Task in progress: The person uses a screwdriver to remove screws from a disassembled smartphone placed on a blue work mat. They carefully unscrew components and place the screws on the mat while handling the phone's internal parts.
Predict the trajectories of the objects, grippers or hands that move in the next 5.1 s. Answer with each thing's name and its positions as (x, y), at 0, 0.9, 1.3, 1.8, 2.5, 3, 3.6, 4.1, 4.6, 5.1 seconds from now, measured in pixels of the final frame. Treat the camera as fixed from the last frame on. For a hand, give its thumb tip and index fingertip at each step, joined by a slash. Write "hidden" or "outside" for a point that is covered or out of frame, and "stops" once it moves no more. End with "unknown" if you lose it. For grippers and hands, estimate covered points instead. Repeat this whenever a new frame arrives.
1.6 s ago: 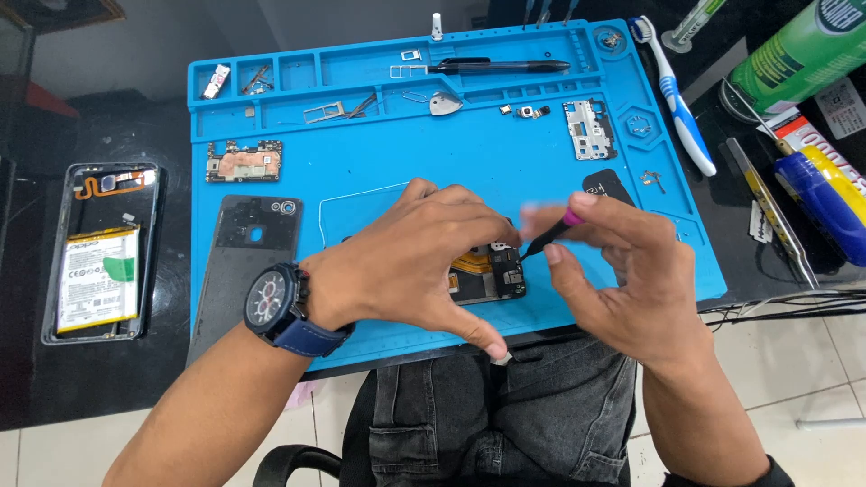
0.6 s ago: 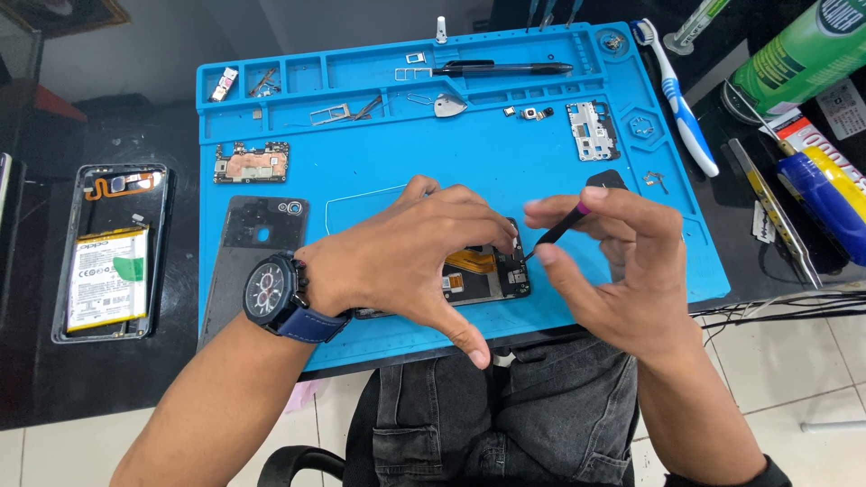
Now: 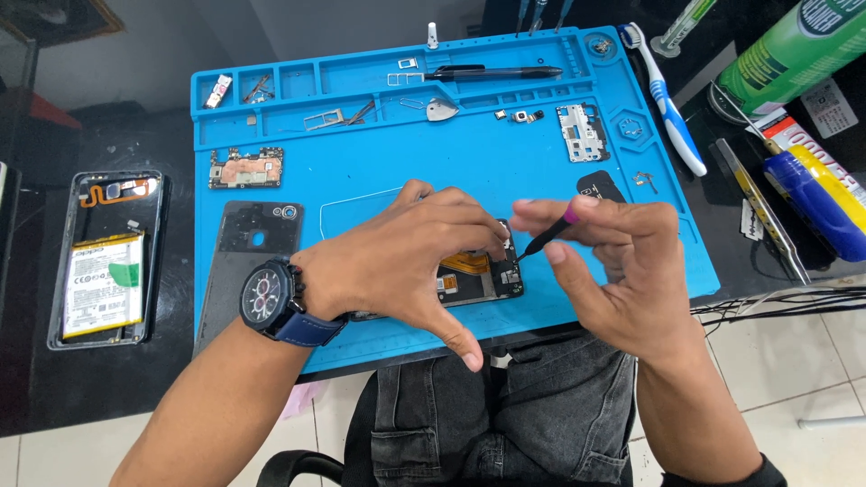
black precision screwdriver with magenta cap: (548, 234) (537, 229) (552, 228) (546, 224) (781, 214) (790, 215) (611, 231) (628, 255) (631, 267) (628, 269)
left hand: (471, 371)/(502, 266) (473, 373)/(502, 271) (474, 372)/(504, 267) (476, 372)/(501, 270) (479, 370)/(505, 268) (500, 343)/(506, 270) (535, 270)/(531, 236) (536, 259)/(507, 242) (542, 265)/(503, 256) (539, 262)/(504, 253)
right hand: (554, 249)/(587, 214) (529, 254)/(558, 201) (516, 251)/(581, 201) (530, 255)/(571, 186) (744, 210)/(860, 189) (754, 210)/outside (597, 233)/(667, 206) (594, 258)/(708, 236) (595, 270)/(709, 254) (589, 274)/(701, 263)

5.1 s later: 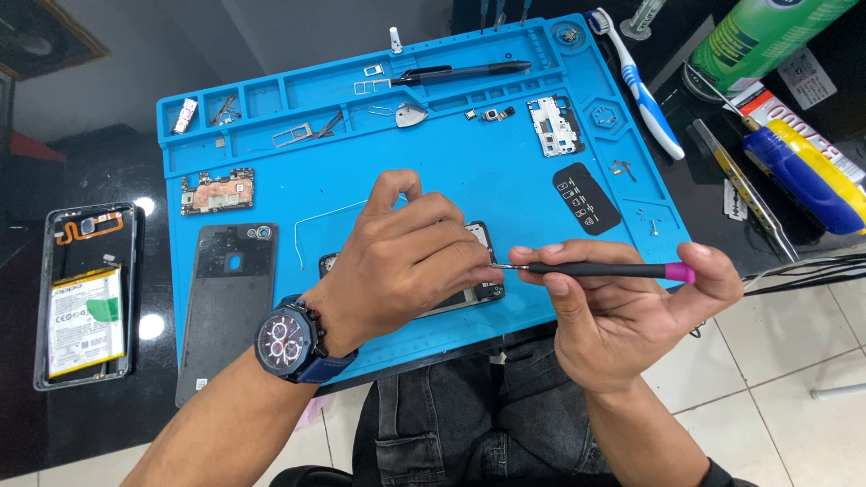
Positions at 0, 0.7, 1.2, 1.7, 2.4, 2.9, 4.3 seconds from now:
black precision screwdriver with magenta cap: (597, 269) (594, 270) (595, 238) (552, 230) (537, 222) (523, 220) (508, 217)
left hand: (509, 267)/(473, 261) (509, 267)/(474, 261) (484, 317)/(476, 251) (483, 318)/(466, 271) (485, 321)/(465, 271) (484, 323)/(462, 271) (480, 338)/(449, 282)
right hand: (560, 276)/(667, 259) (557, 273)/(665, 260) (559, 250)/(654, 222) (526, 250)/(594, 211) (514, 243)/(575, 194) (519, 247)/(550, 190) (488, 228)/(535, 184)

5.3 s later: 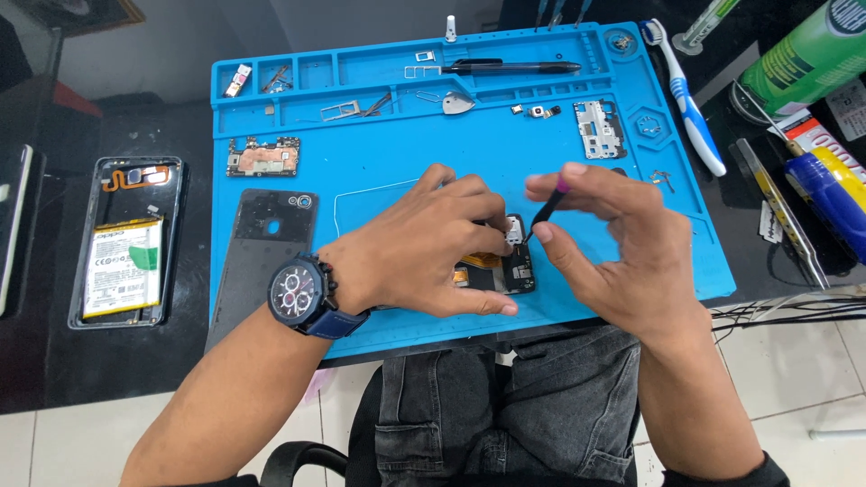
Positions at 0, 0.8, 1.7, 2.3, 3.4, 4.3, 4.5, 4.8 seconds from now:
black precision screwdriver with magenta cap: (547, 210) (554, 206) (556, 200) (553, 201) (617, 187) (801, 216) (816, 217) (716, 234)
right hand: (538, 231)/(572, 176) (527, 236)/(585, 176) (532, 223)/(587, 172) (528, 223)/(579, 170) (578, 207)/(679, 138) (763, 210)/(808, 209) (773, 211)/(827, 210) (672, 240)/(729, 224)

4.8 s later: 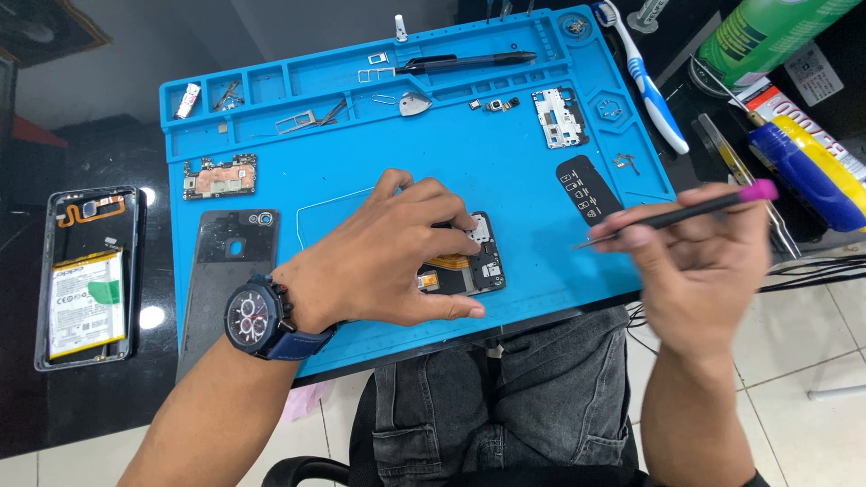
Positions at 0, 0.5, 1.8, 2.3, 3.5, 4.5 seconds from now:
black precision screwdriver with magenta cap: (675, 216) (566, 209) (561, 217) (526, 239) (515, 226) (523, 220)
right hand: (633, 226)/(687, 206) (526, 224)/(604, 160) (525, 229)/(599, 171) (509, 267)/(545, 206) (511, 247)/(541, 198) (500, 247)/(553, 190)

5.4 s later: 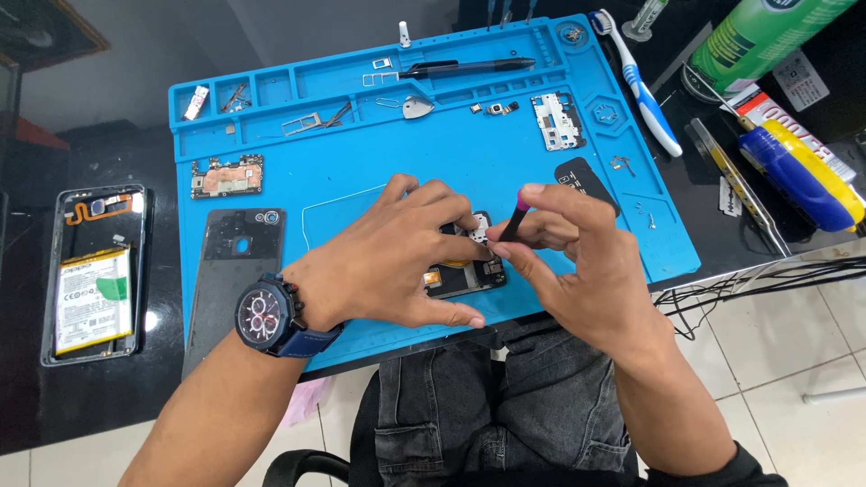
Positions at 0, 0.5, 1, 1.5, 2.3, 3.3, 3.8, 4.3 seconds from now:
black precision screwdriver with magenta cap: (514, 223) (692, 210) (734, 203) (738, 209) (580, 244) (583, 248) (525, 258) (516, 253)
right hand: (508, 254)/(533, 194) (656, 207)/(691, 197) (705, 195)/(737, 199) (707, 201)/(741, 200) (546, 252)/(614, 208) (547, 254)/(611, 225) (523, 281)/(519, 211) (512, 278)/(522, 232)

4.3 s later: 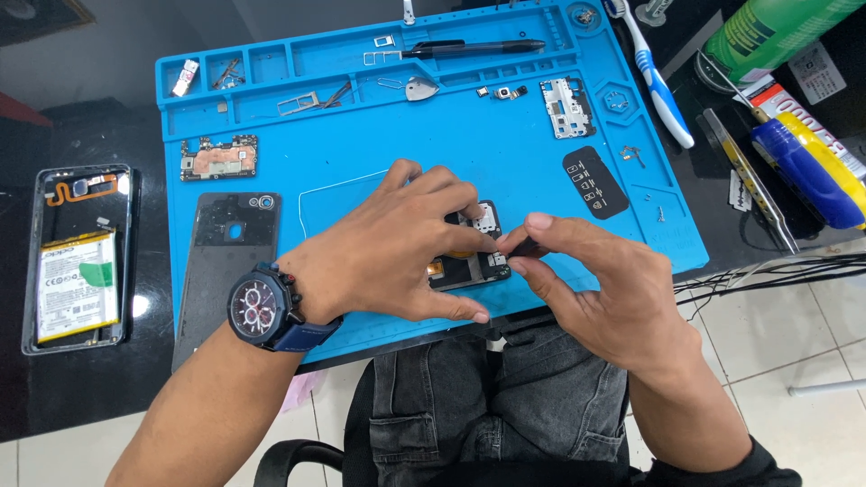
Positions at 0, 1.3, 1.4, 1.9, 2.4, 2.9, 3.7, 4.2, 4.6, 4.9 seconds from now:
black precision screwdriver with magenta cap: (525, 245) (529, 238) (533, 235) (525, 246) (747, 175) (758, 183) (600, 220) (599, 224) (594, 229) (594, 234)
left hand: (482, 327)/(500, 248) (484, 328)/(495, 254) (484, 329)/(494, 253) (482, 329)/(496, 254) (483, 328)/(491, 253) (482, 328)/(493, 253) (503, 281)/(494, 249) (504, 264)/(491, 258) stops
right hand: (519, 271)/(533, 223) (515, 260)/(542, 217) (510, 260)/(557, 213) (522, 266)/(537, 221) (734, 167)/(822, 154) (743, 173)/(843, 159) (583, 224)/(674, 191) (581, 229)/(673, 196) (571, 235)/(665, 204) (564, 243)/(658, 225)

